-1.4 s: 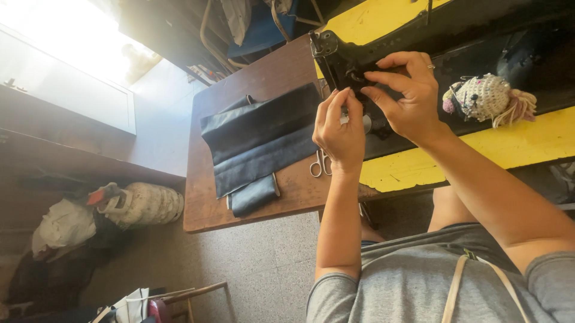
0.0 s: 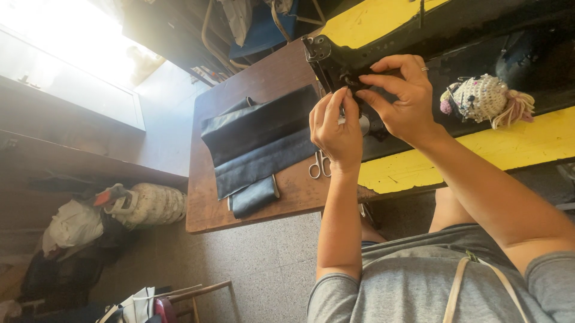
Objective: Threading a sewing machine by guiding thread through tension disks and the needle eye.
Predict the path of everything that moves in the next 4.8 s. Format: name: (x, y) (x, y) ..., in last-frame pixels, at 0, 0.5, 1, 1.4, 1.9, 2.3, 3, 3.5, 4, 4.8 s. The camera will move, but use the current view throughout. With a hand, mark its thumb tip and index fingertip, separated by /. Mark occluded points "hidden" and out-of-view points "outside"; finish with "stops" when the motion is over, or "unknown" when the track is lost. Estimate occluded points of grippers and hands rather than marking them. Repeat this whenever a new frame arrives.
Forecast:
thin dark sewing thread: (352, 89) (352, 87) (353, 86) (353, 84) (351, 84) (350, 81) (356, 76) (350, 76) (339, 74) (356, 106)
left hand: (345, 93)/(346, 91) (346, 91)/(346, 89) (348, 92)/(348, 89) (349, 92)/(349, 88) (348, 91)/(349, 86) (349, 90)/(348, 86) (350, 92)/(345, 86) (346, 87)/(342, 79) (306, 80)/(308, 78) (334, 138)/(335, 138)
right hand: (358, 88)/(362, 79) (357, 87)/(360, 76) (357, 88)/(358, 77) (363, 82)/(357, 79) (356, 79)/(354, 79) (363, 73)/(362, 75) (372, 65)/(371, 66) (356, 58)/(357, 66) (343, 57)/(345, 64) (374, 74)/(378, 73)

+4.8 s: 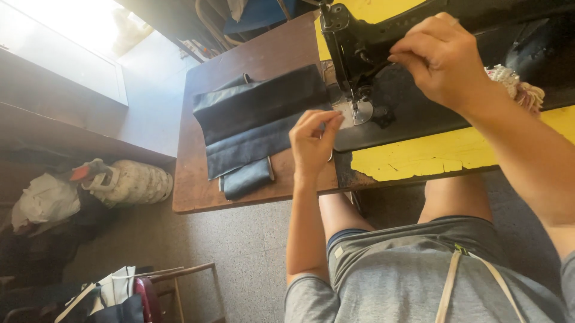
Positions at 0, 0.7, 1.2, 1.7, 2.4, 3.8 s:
thin dark sewing thread: (367, 84) (380, 43) (374, 64) (363, 80) (371, 74) (374, 105)
left hand: (341, 117)/(341, 117) (344, 54)/(342, 61) (298, 67)/(298, 74) (326, 73)/(323, 82) (328, 88)/(325, 90) (383, 116)/(383, 108)
right hand: (390, 51)/(394, 49) (417, 27)/(421, 36) (391, 51)/(399, 55) (409, 78)/(391, 83) (390, 61)/(394, 59) (374, 98)/(375, 97)

